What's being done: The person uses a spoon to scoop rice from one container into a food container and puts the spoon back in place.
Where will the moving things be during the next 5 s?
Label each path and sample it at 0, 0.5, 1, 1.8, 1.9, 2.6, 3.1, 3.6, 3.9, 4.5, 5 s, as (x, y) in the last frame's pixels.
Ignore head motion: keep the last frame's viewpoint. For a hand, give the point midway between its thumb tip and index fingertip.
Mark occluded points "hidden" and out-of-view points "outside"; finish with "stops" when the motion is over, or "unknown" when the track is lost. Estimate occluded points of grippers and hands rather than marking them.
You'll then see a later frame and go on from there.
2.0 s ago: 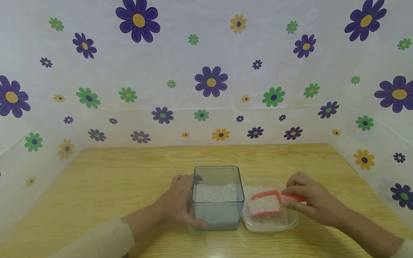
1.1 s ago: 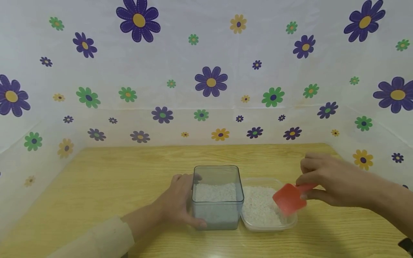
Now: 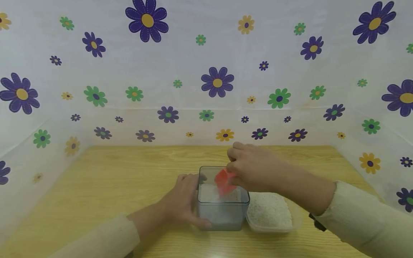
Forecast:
red plastic scoop: (226, 181) (219, 190) (216, 192) (222, 187) (223, 187) (234, 173) (254, 166) (290, 175) (303, 186) (310, 190) (317, 196)
right hand: (222, 176) (213, 184) (213, 186) (224, 181) (226, 181) (239, 169) (259, 164) (288, 173) (302, 183) (308, 187) (315, 193)

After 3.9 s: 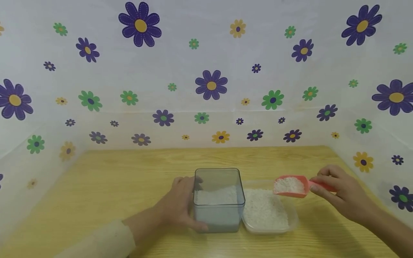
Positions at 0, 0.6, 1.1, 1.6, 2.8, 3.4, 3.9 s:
red plastic scoop: (297, 186) (304, 190) (312, 196) (304, 206) (276, 170) (230, 176) (230, 202)
right hand: (296, 183) (302, 187) (309, 193) (301, 202) (274, 169) (227, 171) (219, 185)

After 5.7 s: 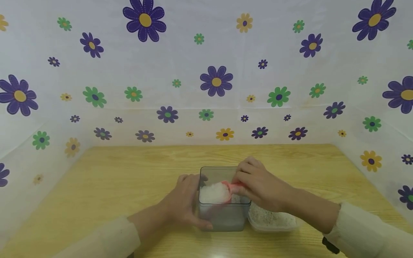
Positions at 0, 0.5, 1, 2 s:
red plastic scoop: (222, 192) (232, 183) (251, 169) (289, 189)
right hand: (225, 186) (237, 178) (257, 165) (285, 184)

